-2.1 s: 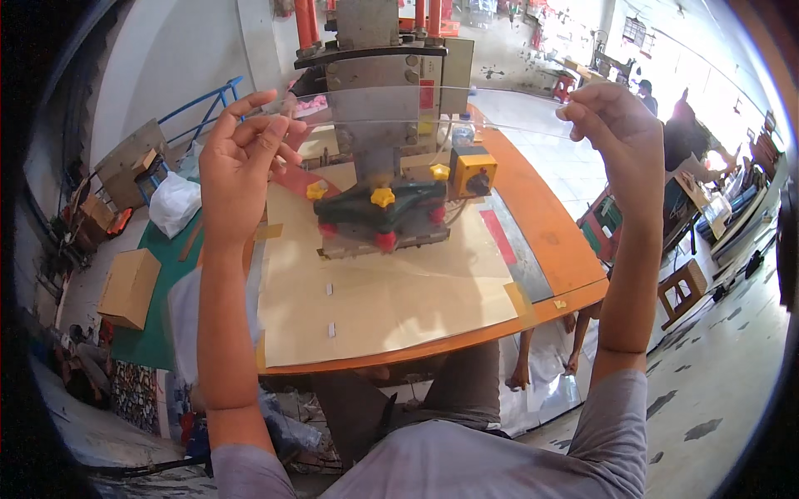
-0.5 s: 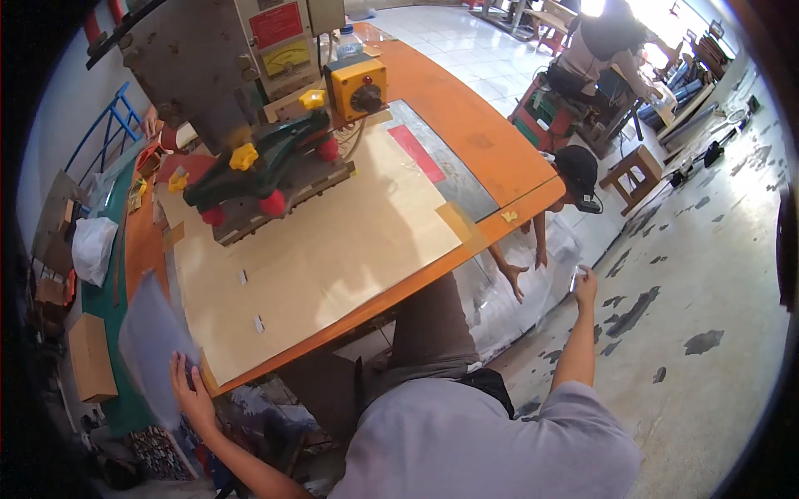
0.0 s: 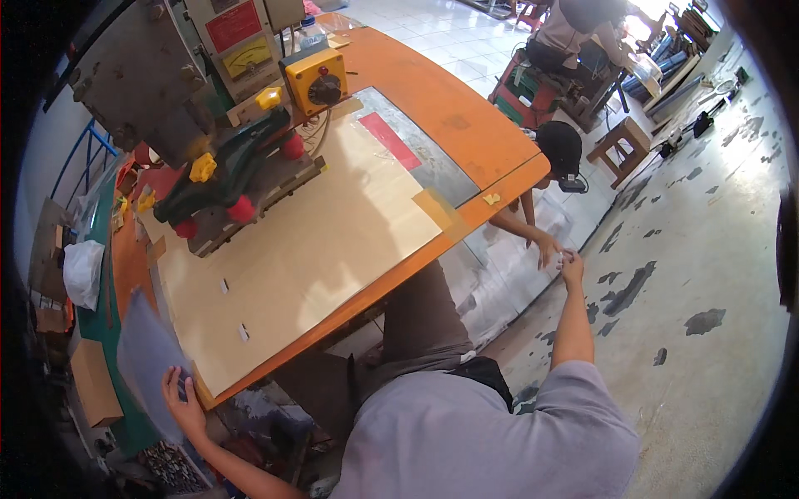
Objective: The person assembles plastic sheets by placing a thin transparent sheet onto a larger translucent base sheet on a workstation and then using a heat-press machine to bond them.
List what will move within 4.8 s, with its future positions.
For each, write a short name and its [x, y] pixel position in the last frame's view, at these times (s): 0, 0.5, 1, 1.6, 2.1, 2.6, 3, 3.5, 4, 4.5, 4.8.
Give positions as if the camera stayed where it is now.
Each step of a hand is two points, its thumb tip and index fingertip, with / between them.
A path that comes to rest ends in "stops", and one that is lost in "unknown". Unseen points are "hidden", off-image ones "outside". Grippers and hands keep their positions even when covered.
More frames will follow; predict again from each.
clear plastic sheet: hidden hidden [158, 377] [306, 291] [323, 266] [317, 272] [312, 275] stops
left hand: [184, 377]/[176, 367] [169, 375]/[171, 375] [127, 405]/[123, 396] [294, 336]/[271, 308] [324, 312]/[299, 284] [308, 316]/[283, 287] [276, 336]/[259, 311] stops
right hand: [563, 255]/[562, 244] [532, 269]/[532, 260] [448, 304]/[453, 306] [374, 294]/[366, 272] [404, 236]/[405, 218] [402, 245]/[398, 223] [376, 259]/[367, 234] stops

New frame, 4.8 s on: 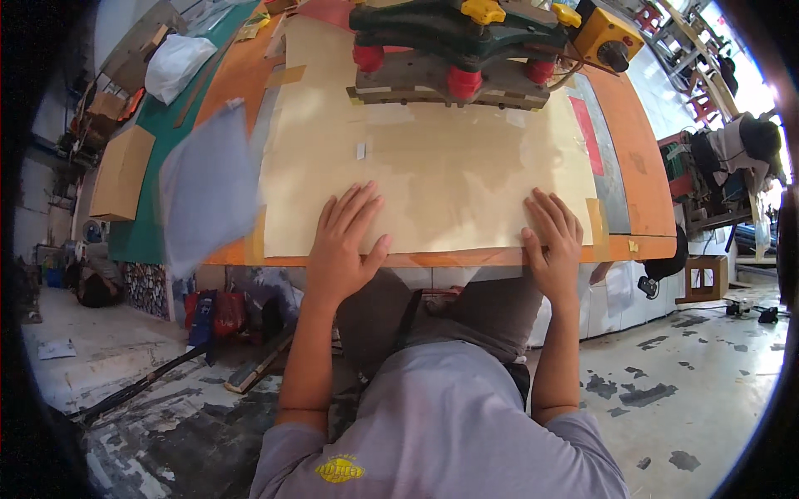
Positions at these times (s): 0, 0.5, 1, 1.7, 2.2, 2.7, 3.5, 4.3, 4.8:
left hand: [382, 233]/[378, 193] [383, 233]/[378, 193] [383, 234]/[375, 196] [353, 264]/[332, 236] [351, 264]/[330, 238] [318, 240]/[312, 223] [356, 127]/[349, 109] [368, 113]/[353, 90] [356, 135]/[359, 125]
right hand: [525, 227]/[530, 198] [524, 227]/[529, 198] [527, 225]/[530, 198] [540, 252]/[534, 225] [537, 252]/[533, 226] [544, 231]/[543, 215] [517, 133]/[527, 110] [520, 133]/[526, 109] [527, 138]/[524, 120]

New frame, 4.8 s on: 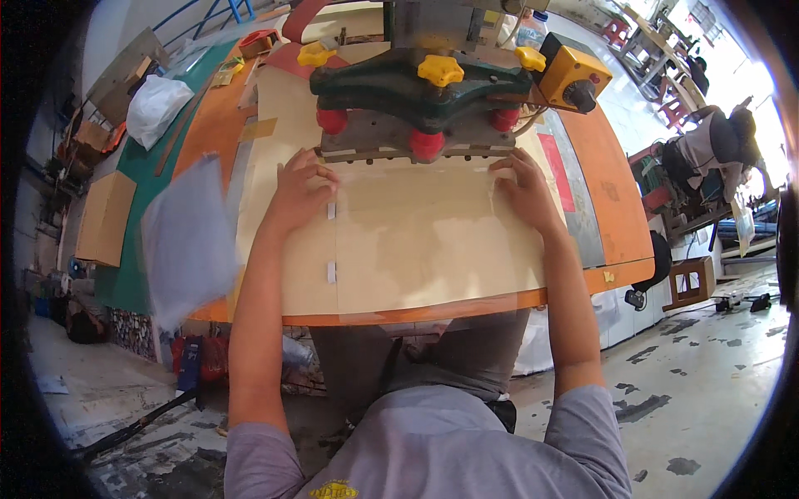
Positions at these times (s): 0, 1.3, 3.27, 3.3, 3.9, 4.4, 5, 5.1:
left hand: [329, 189]/[331, 178] [358, 267]/[352, 229] [344, 286]/[339, 246] [347, 285]/[341, 245] [346, 286]/[337, 246] [319, 317]/[304, 285] stops
right hand: [497, 180]/[493, 162] [494, 236]/[491, 206] [494, 239]/[497, 212] [497, 240]/[499, 212] [497, 242]/[499, 217] [473, 316]/[492, 259] [485, 295]/[496, 266] [487, 293]/[497, 268]

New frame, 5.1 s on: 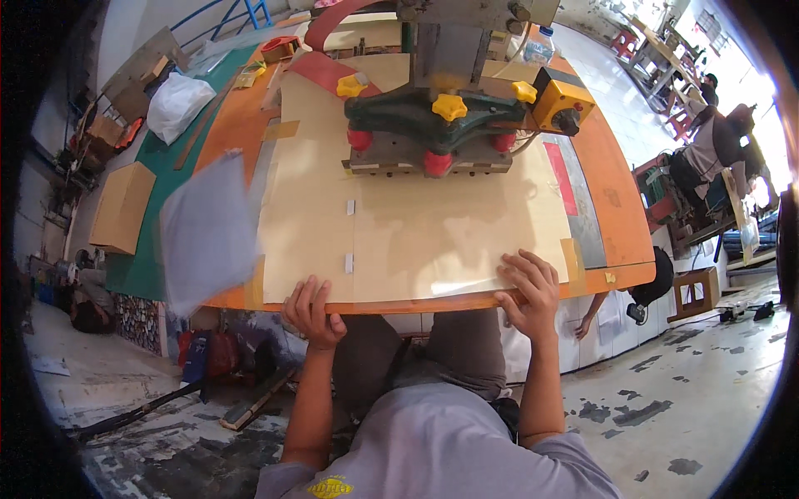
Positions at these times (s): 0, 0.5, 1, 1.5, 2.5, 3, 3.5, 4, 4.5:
clear plastic sheet: [433, 238] [433, 238] [432, 238] [431, 244] [580, 340] [569, 344] [577, 330] [571, 331] [570, 318]
left hand: [334, 309]/[324, 280] [335, 309]/[324, 279] [334, 310]/[325, 280] [335, 309]/[325, 280] [249, 273]/[238, 252] [245, 270]/[237, 251] [239, 260]/[233, 251] [220, 246]/[221, 250] [175, 217]/[172, 211]
right hand: [492, 290]/[502, 267] [495, 288]/[502, 267] [475, 293]/[470, 278] [473, 290]/[458, 271] [596, 357]/[594, 351] [561, 367]/[562, 362] [583, 355]/[584, 349] [583, 351]/[585, 346] [535, 336]/[535, 327]

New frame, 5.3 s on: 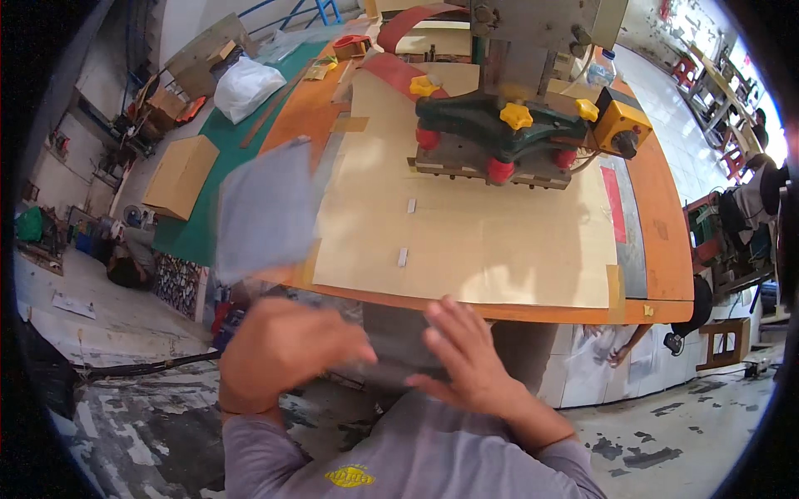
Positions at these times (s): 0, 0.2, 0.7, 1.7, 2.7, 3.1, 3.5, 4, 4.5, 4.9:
clear plastic sheet: [368, 337] [415, 342] [483, 300] [543, 134] [534, 78] [538, 86] [490, 264] [488, 268] [487, 252] [485, 251]
left hand: [349, 342]/[348, 330] [406, 353]/[414, 324] [462, 301]/[436, 244] [391, 77]/[404, 73] [373, 22]/[385, 20] [373, 43]/[387, 40] [402, 305]/[399, 299] [435, 335]/[431, 289] [439, 316]/[427, 269] [444, 317]/[428, 266]
right hand: [418, 368]/[414, 327] [432, 394]/[420, 370] [529, 335]/[537, 303] [689, 155]/[678, 140] [684, 103]/[668, 98] [689, 132]/[676, 126] [575, 329]/[581, 325] [536, 340]/[553, 299] [533, 307]/[548, 263] [536, 301]/[548, 258]

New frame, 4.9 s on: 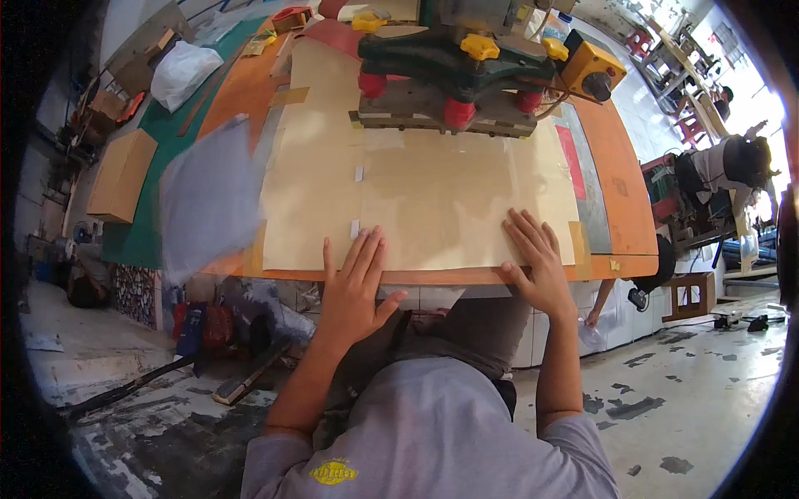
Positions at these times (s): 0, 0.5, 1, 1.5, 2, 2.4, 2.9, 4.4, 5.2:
left hand: [407, 288]/[383, 236] [374, 260]/[366, 217] [376, 259]/[364, 218] [341, 281]/[330, 250] [346, 281]/[330, 252] [346, 283]/[331, 253] [322, 240]/[315, 220] [370, 233]/[376, 204] unknown
right hand: [500, 263]/[508, 218] [507, 254]/[514, 219] [506, 254]/[513, 219] [534, 276]/[532, 248] [531, 279]/[532, 249] [532, 279]/[532, 249] [537, 237]/[540, 221] [518, 224]/[516, 195] [515, 215]/[514, 187]

